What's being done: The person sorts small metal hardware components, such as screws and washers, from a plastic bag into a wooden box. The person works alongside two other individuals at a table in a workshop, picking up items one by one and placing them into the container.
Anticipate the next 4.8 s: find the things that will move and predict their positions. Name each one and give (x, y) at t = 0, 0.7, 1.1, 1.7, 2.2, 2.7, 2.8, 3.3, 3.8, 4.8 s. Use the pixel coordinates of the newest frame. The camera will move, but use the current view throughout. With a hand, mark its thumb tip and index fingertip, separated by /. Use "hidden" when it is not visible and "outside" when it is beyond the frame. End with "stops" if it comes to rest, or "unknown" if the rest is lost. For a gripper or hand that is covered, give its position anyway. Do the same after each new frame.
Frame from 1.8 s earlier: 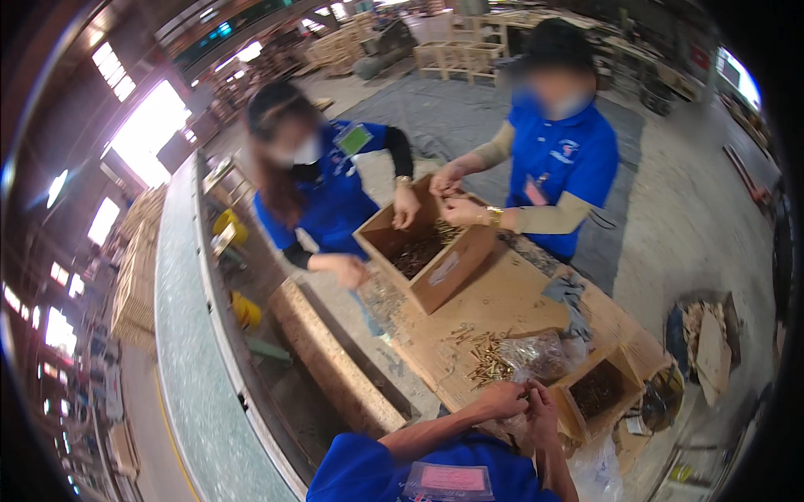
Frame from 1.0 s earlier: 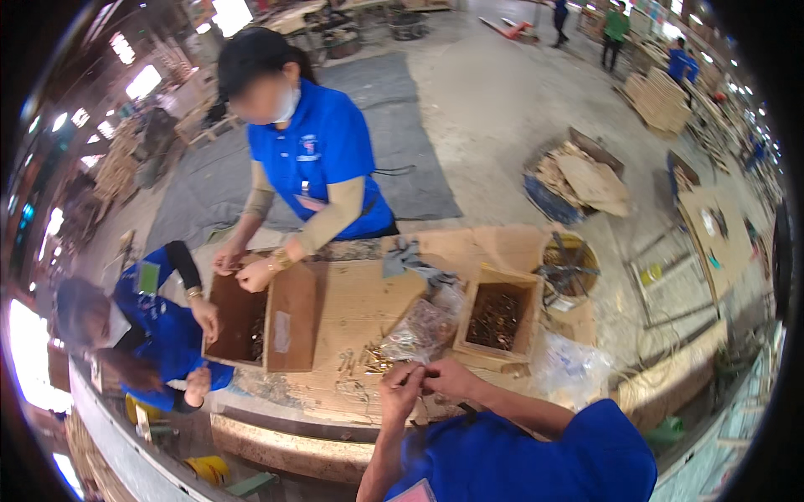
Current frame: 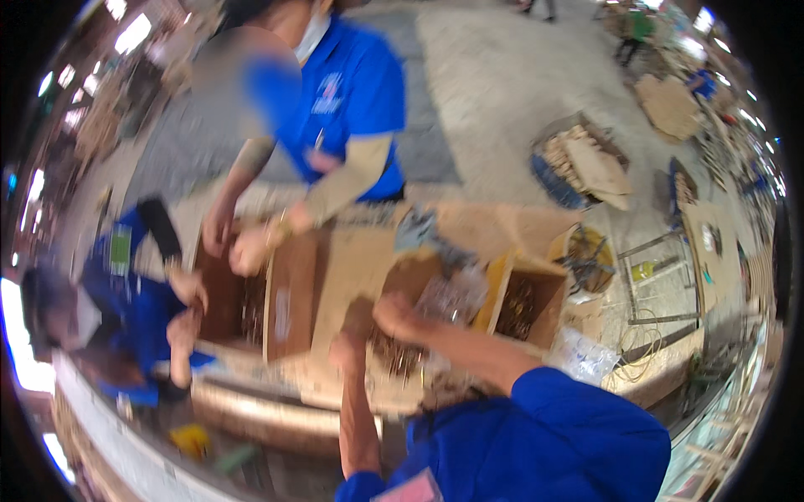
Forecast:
handful of brass bolts with washers: hidden hidden (380, 315) hidden hidden hidden hidden hidden hidden (409, 360)
left hand: (353, 331)/(350, 335) (356, 314)/(350, 317) (377, 310)/(379, 312) (388, 302)/(365, 303) (420, 333)/(421, 331) (415, 344)/(416, 347) (418, 349)/(418, 354) (432, 359)/(432, 363) (428, 361)/(430, 348) (393, 349)/(405, 347)
right hand: (381, 316)/(383, 318) (370, 307)/(368, 300) (389, 306)/(384, 309) (405, 347)/(406, 355) (417, 336)/(410, 334) (424, 343)/(415, 335) (430, 344)/(417, 336) (429, 350)/(419, 347) (434, 388)/(425, 362) (439, 359)/(421, 348)

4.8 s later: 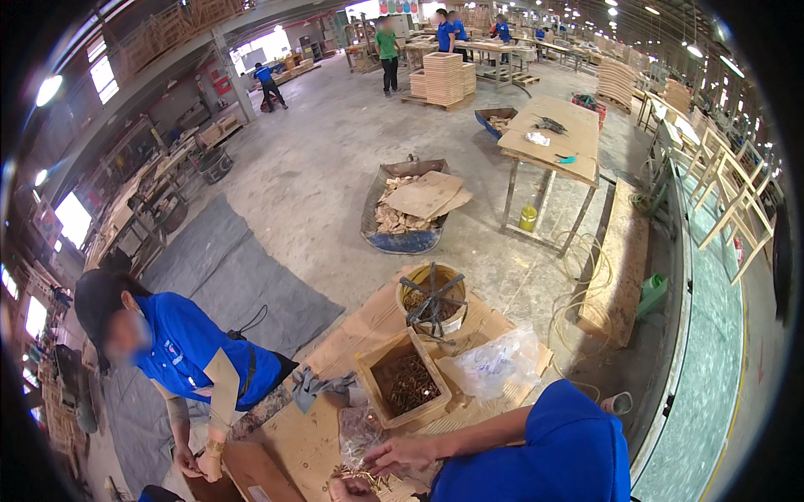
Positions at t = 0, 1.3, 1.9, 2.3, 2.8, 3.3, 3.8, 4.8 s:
handful of brass bolts with washers: (352, 478) hidden hidden hidden hidden (376, 477) (370, 475) (351, 493)
left hand: (334, 479)/(341, 472) (379, 486)/(374, 493) (365, 480)/(365, 495) (372, 477)/(365, 489) (368, 477)/(365, 486) (378, 470)/(387, 477) (370, 473)/(380, 472) (348, 481)/(356, 477)
right hand: (374, 462)/(361, 463) (392, 473)/(393, 477) (384, 472)/(388, 478) (388, 471)/(386, 476) (385, 468)/(384, 474) (376, 463)/(370, 462) (379, 474)/(365, 468) (386, 471)/(375, 467)

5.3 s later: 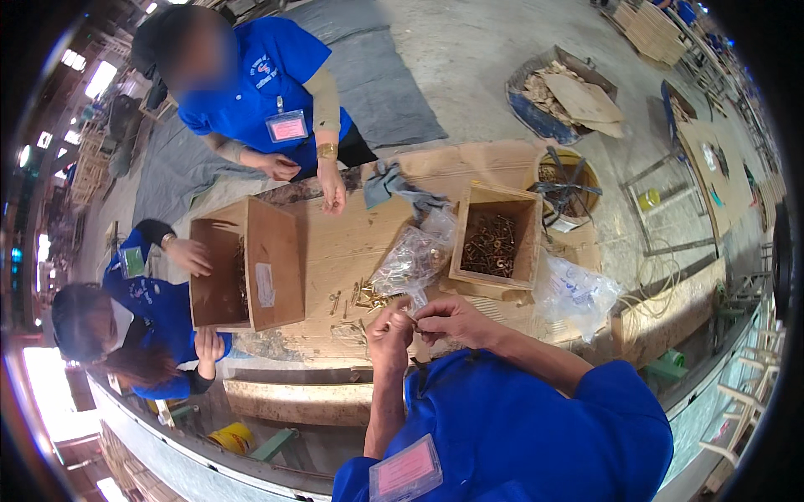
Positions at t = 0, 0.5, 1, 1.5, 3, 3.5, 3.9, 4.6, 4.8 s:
handful of brass bolts with washers: (404, 319) (400, 326) (392, 321) (349, 302) (239, 254) hidden hidden hidden hidden
left hand: (399, 310)/(408, 300) (408, 318)/(411, 310) (378, 306)/(391, 312) (330, 288)/(338, 282) (250, 242)/(252, 248) (244, 234)/(240, 235) (242, 223)/(244, 216) (394, 298)/(386, 290) (406, 295)/(397, 283)
right hand: (423, 324)/(413, 321) (422, 326)/(415, 324) (423, 320)/(416, 320) (426, 310)/(420, 311) (438, 284)/(436, 279) (434, 285)/(432, 280) (435, 282)/(432, 277) (429, 286)/(428, 277) (429, 286)/(428, 276)

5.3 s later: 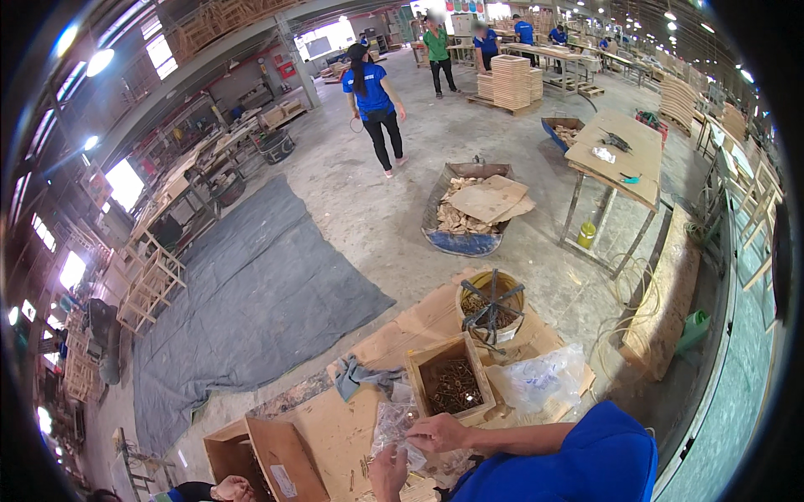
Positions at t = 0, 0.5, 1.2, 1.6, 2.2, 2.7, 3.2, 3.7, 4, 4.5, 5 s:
left hand: (405, 452)/(394, 446) (410, 450)/(398, 443) (413, 450)/(403, 443) (415, 448)/(405, 443) (418, 447)/(409, 446) (417, 447)/(410, 446) (417, 450)/(410, 446) (417, 449)/(408, 445) (416, 450)/(408, 446) (418, 449)/(410, 446) (405, 445)/(382, 425)

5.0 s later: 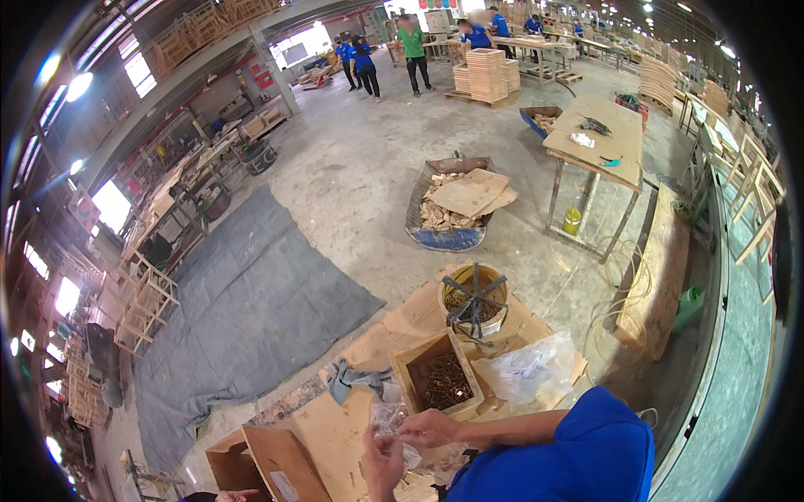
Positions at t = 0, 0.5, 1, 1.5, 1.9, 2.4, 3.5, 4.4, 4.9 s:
right hand: (404, 441)/(399, 434) (404, 440)/(402, 435) (405, 441)/(402, 433) (406, 442)/(400, 435) (406, 441)/(402, 435) (404, 442)/(400, 436) (403, 444)/(399, 438) (420, 462)/(436, 460) (431, 460)/(440, 456)

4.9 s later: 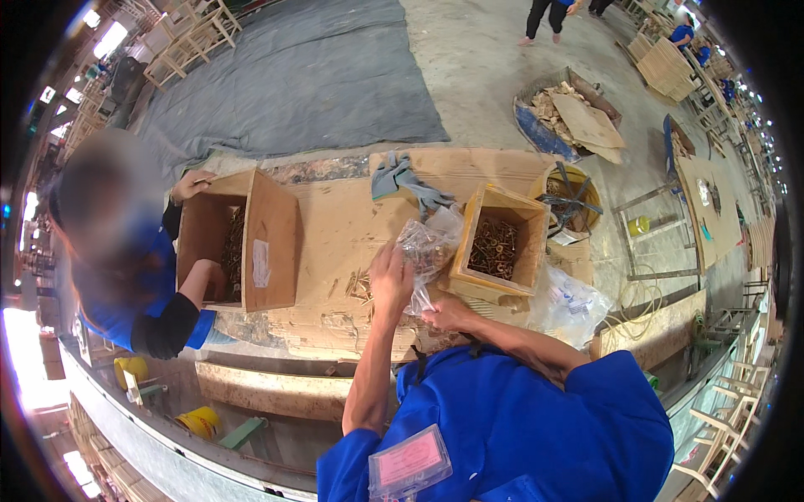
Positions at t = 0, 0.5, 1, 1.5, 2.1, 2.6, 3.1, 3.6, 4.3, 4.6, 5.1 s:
large clear plastic bag with blue print: (572, 305) (572, 305) (572, 305) (572, 305) (522, 302) (560, 306) (568, 320) (518, 356) (494, 366) (511, 365) (566, 294)
small empty clear plastic bag: (445, 223) (435, 208) (471, 292) (531, 320) hidden hidden hidden hidden hidden hidden hidden
left hand: (408, 267)/(401, 244) (423, 202)/(428, 194) (460, 304)/(465, 275) (505, 326)/(516, 307) (529, 317)/(525, 309) (544, 328)/(543, 318) (536, 340)/(554, 296) (510, 345)/(511, 311) (496, 387)/(507, 372) (491, 360)/(494, 348) (485, 337)/(476, 322)
right hand: (422, 317)/(428, 317) (446, 320)/(445, 316) (458, 280)/(449, 284) (595, 318)/(603, 319) (534, 335)/(531, 321) (588, 304)/(587, 293) (603, 315)/(601, 300) (535, 359)/(541, 315) (489, 367)/(516, 338) (517, 365)/(537, 342) (568, 304)/(588, 279)

